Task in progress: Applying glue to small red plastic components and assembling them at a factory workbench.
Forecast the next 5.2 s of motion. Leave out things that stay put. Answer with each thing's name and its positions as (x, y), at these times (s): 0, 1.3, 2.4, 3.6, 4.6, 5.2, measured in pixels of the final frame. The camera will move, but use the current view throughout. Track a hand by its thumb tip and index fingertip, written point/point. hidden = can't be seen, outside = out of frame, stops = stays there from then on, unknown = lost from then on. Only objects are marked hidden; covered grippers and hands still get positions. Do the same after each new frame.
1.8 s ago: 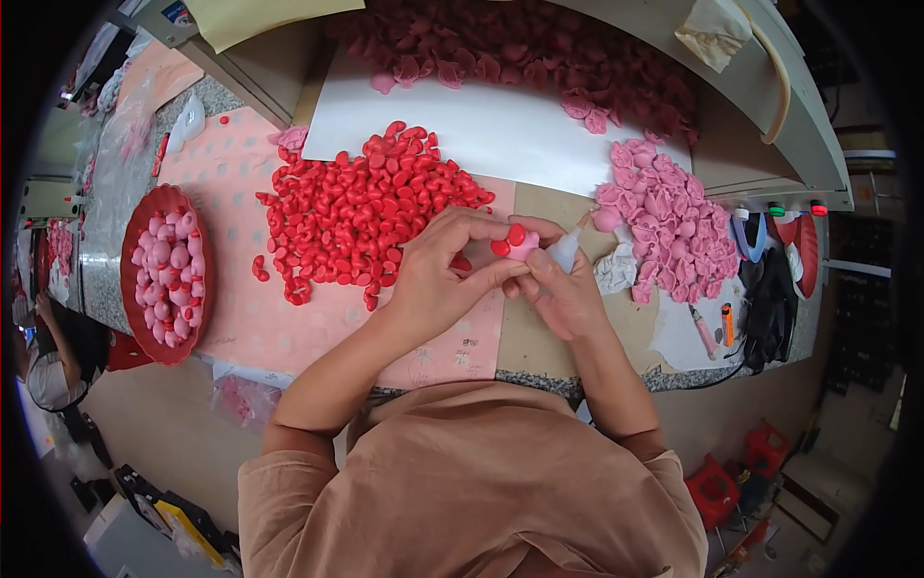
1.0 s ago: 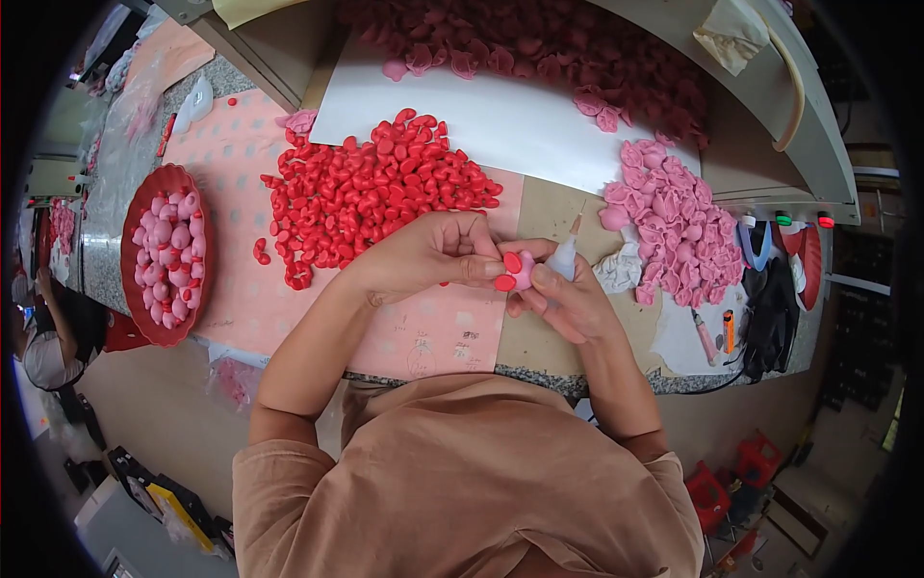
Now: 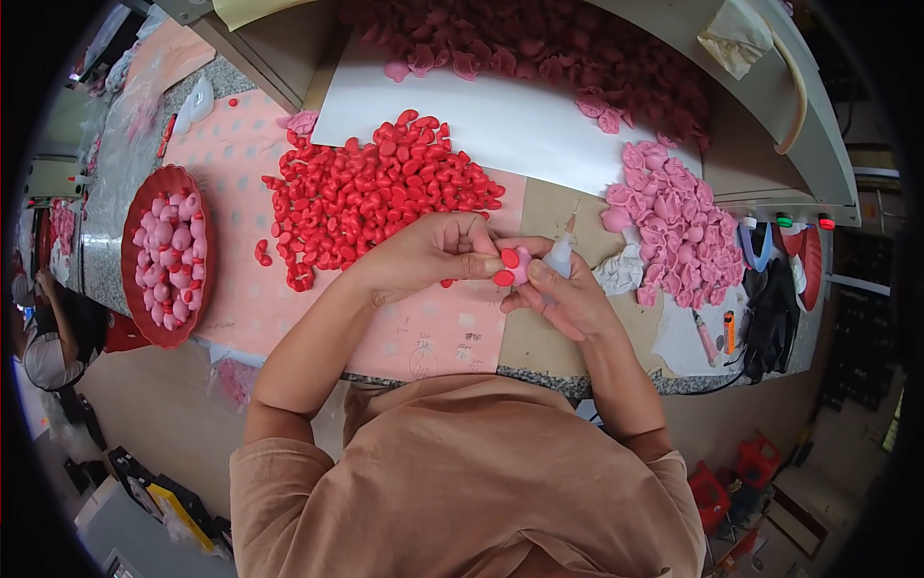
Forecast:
round pink toy with red feet: (514, 267) (515, 243) (514, 245) (516, 239) (510, 220) (509, 220)
left hand: (496, 264)/(486, 261) (498, 247)/(492, 242) (497, 246)/(491, 246) (483, 244)/(497, 218) (491, 232)/(493, 198) (488, 232)/(495, 196)
right hand: (530, 262)/(502, 246) (529, 246)/(518, 220) (528, 251)/(514, 224) (514, 266)/(525, 223) (526, 235)/(526, 210) (507, 243)/(521, 203)

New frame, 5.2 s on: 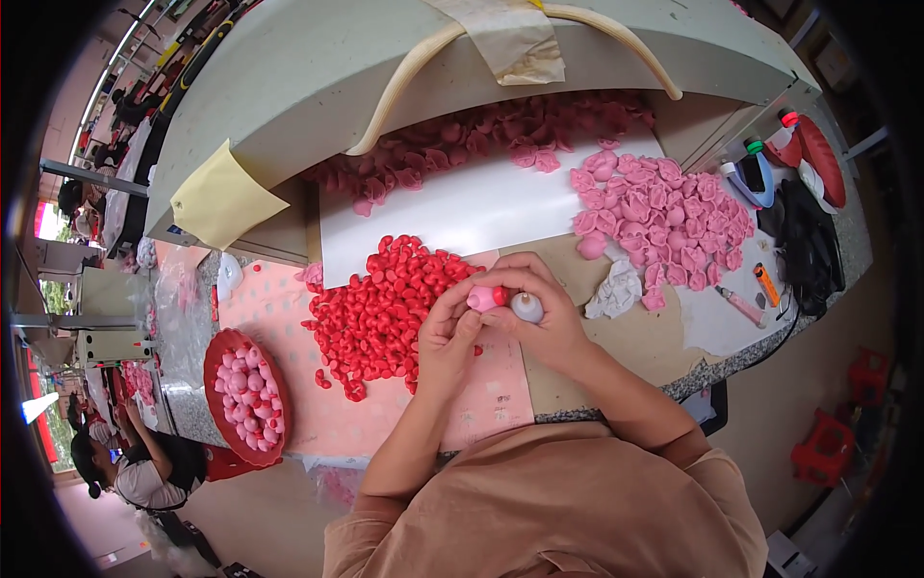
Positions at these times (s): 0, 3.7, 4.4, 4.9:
small translucent glue bottle: (527, 306) (524, 293) (562, 273) (566, 280)
round pink toy with red feet: (485, 298) (504, 289) (516, 268) (520, 277)
left hand: (473, 313)/(472, 279) (252, 522)/(238, 562) (521, 294)/(499, 250) (507, 301)/(503, 271)
right hand: (488, 318)/(483, 282) (488, 304)/(489, 273) (525, 267)/(520, 249) (536, 281)/(530, 266)

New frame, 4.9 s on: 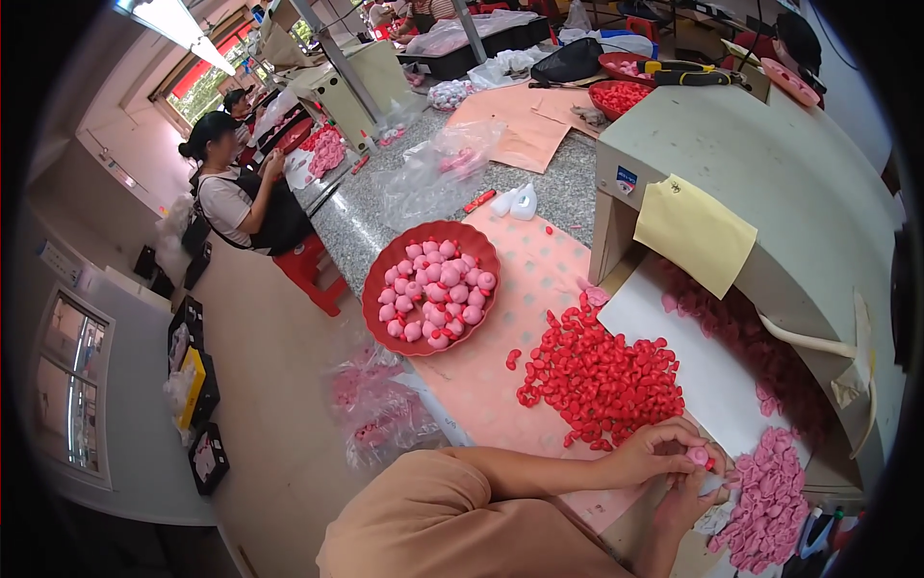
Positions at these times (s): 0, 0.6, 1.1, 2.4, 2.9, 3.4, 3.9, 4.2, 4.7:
round pink toy with red feet: (700, 457) (701, 458) (691, 448) (688, 460) (696, 452) (694, 445) (691, 443) (681, 426) hidden
left hand: (687, 463)/(703, 446) (686, 464)/(702, 448) (676, 463)/(693, 442) (673, 466)/(692, 445) (677, 453)/(697, 432) (680, 439)/(696, 425) (682, 432)/(702, 426) (674, 413)/(692, 420) (485, 310)/(471, 280)
right hand: (701, 467)/(702, 453) (701, 468)/(703, 454) (690, 455)/(693, 441) (681, 467)/(696, 453) (686, 463)/(709, 448) (679, 457)/(717, 433) (677, 458)/(722, 432) (683, 456)/(700, 438) (720, 467)/(720, 453)

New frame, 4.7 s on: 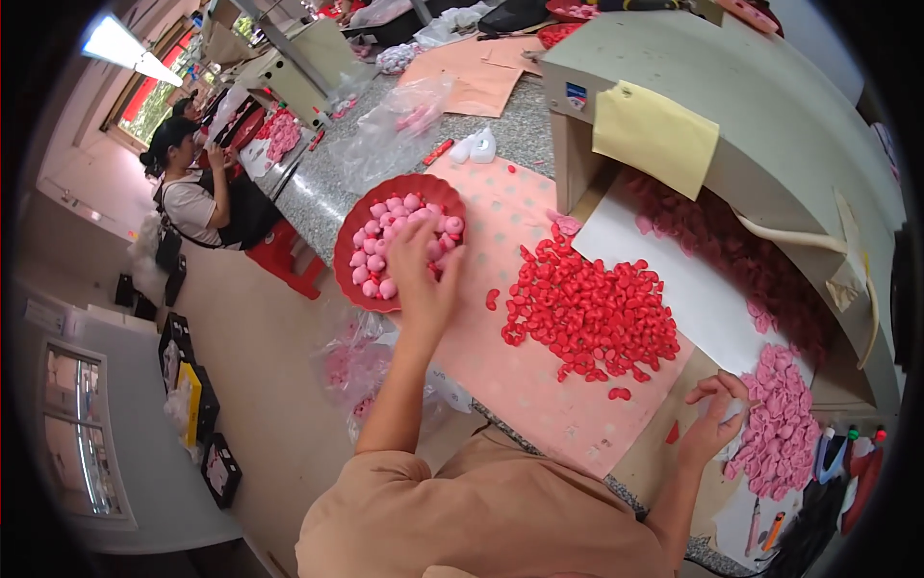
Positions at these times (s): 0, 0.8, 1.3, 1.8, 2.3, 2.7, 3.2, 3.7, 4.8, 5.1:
small translucent glue bottle: (713, 407) (724, 414) (746, 429) (740, 442) (730, 412) (691, 399) (696, 399) (724, 396) (702, 389) (693, 389)
hollow pink plastic half-shell: hidden hidden hidden hidden hidden (661, 344) (670, 375) (648, 296) (668, 348) (666, 351)
left hand: (457, 250)/(438, 220) outside (712, 227)/(710, 195) (735, 195)/(731, 164) (729, 226)/(727, 237) (654, 340)/(673, 332) (662, 373)/(680, 358) (640, 301)/(657, 285) (662, 353)/(674, 334) (663, 358)/(675, 337)
right hand: (724, 390)/(722, 375) (742, 407)/(729, 380) (760, 432)/(749, 398) (762, 454)/(747, 416) (745, 399)/(743, 384) (670, 380)/(684, 367) (677, 382)/(683, 371) (711, 375)/(714, 371) (687, 365)/(690, 347) (680, 367)/(688, 346)

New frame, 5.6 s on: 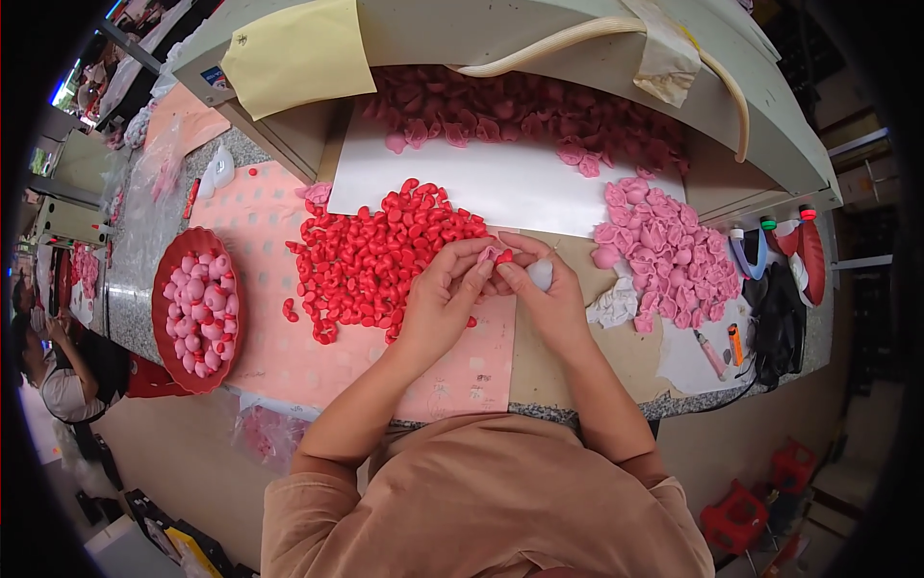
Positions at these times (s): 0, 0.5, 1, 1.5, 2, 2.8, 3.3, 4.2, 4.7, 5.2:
small translucent glue bottle: (539, 275) (534, 279) (528, 289) (529, 294) (533, 289) (534, 289) (541, 282) (556, 268) (555, 266) (592, 264)
hollow pink plastic half-shell: (488, 256) (489, 268) (492, 273) (493, 281) (500, 279) (498, 275) (500, 272) (455, 232) (469, 245) (488, 273)
small red plastic feet piece: (504, 259) (502, 269) (501, 280) (501, 284) (507, 282) (509, 279) (513, 272) (461, 249) (454, 256) (472, 272)
left hand: (486, 267)/(491, 243) (478, 264)/(481, 251) (486, 267)/(494, 254) (484, 271)/(494, 261) (486, 271)/(501, 262) (492, 276)/(509, 267) (486, 271)/(509, 261) (435, 237)/(460, 215) (425, 233)/(465, 219) (455, 252)/(492, 248)
right hand: (507, 270)/(504, 244) (506, 272)/(494, 260) (497, 285)/(486, 268) (496, 291)/(488, 277) (499, 288)/(489, 276) (501, 288)/(497, 278) (505, 281)/(503, 275) (534, 263)/(523, 253) (539, 275)/(547, 252) (588, 268)/(594, 254)

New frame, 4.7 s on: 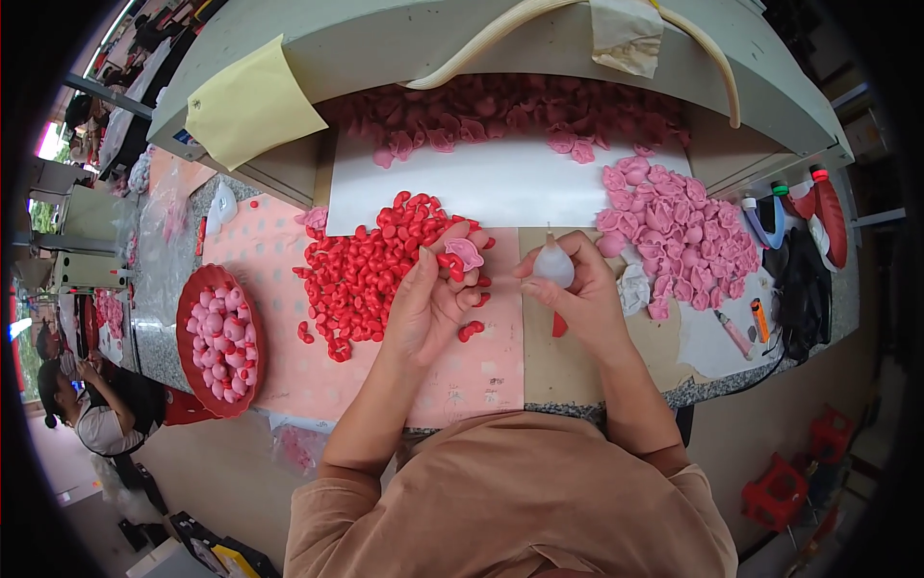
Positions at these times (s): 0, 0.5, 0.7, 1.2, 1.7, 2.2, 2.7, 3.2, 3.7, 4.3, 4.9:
small translucent glue bottle: (553, 264) (589, 259) (579, 270) (572, 274) (571, 275) (568, 277) stops
hollow pink plastic half-shell: (465, 253) (489, 278) (491, 280) (495, 283) (496, 282) (495, 283) (497, 283) (495, 282) (497, 281) (494, 274) (494, 262)
small red plastic feet piece: (450, 266) (471, 279) (474, 281) (480, 281) stops
left hand: (418, 248)/(458, 227) (452, 262)/(490, 251) (456, 261)/(493, 257) (462, 263)/(503, 260) (462, 261)/(504, 261) (463, 262)/(505, 262) (464, 262)/(503, 263) (462, 262)/(499, 265) (462, 263)/(500, 264) (463, 261)/(496, 253) (465, 266)/(485, 240)
right hand: (536, 276)/(543, 250) (583, 265)/(591, 248) (566, 277)/(583, 257) (552, 280)/(573, 265) (550, 281)/(571, 265) (548, 282)/(569, 266) (543, 285)/(566, 264) (544, 286)/(568, 264) (542, 286)/(568, 265) stops

